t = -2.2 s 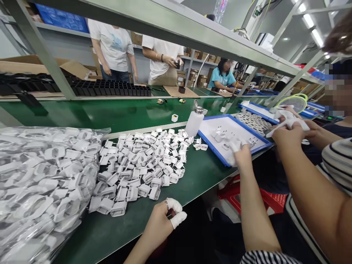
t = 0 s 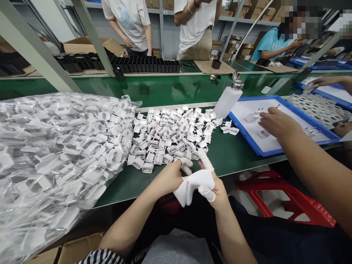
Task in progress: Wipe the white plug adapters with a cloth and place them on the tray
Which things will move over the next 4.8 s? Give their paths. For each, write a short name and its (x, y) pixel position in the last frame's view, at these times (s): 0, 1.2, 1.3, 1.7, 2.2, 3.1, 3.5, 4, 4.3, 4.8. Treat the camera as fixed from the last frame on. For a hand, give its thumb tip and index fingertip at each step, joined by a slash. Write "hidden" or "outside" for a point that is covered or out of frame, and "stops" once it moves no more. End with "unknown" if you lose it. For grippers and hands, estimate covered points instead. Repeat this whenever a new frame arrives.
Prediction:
white wiping cloth: (193, 185) (217, 174) (220, 172) (216, 168) (212, 167) (212, 182) (192, 182) (199, 187) (261, 103) (244, 80)
white plug adapter: hidden hidden hidden hidden (173, 132) (188, 170) (181, 171) (184, 168) (168, 158) (171, 162)
left hand: (189, 175)/(192, 164) (204, 207)/(207, 207) (191, 185)/(199, 189) (167, 136)/(170, 134) (166, 128)/(169, 132) (189, 185)/(184, 160) (190, 184)/(183, 160) (183, 175)/(187, 163) (168, 161)/(171, 156) (168, 163)/(175, 163)
right hand: (199, 185)/(194, 161) (215, 166)/(211, 170) (220, 164)/(214, 163) (214, 161)/(209, 164) (205, 164)/(201, 162) (200, 182)/(201, 167) (198, 185)/(180, 167) (195, 187)/(189, 180) (254, 99)/(245, 100) (236, 81)/(238, 84)

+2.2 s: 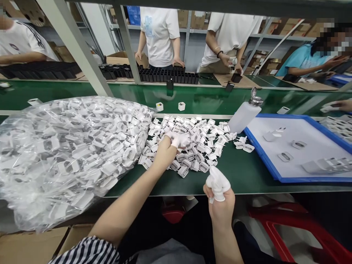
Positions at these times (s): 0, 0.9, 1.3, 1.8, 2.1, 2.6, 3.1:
white wiping cloth: (218, 181) (217, 196) (196, 192) (203, 199) (281, 123) (264, 97) (265, 98)
white plug adapter: (184, 140) (193, 179) (187, 179) (189, 176) (176, 163) (179, 168) (178, 168)
left hand: (178, 135)/(180, 139) (192, 194)/(191, 169) (194, 193)/(190, 168) (188, 182)/(194, 172) (176, 166)/(179, 162) (176, 168)/(182, 170) (175, 168)/(184, 167)
right hand: (212, 177)/(207, 174) (204, 193)/(207, 178) (202, 197)/(186, 175) (199, 198)/(193, 189) (273, 118)/(263, 118) (255, 98)/(257, 100) (258, 95)/(260, 101)

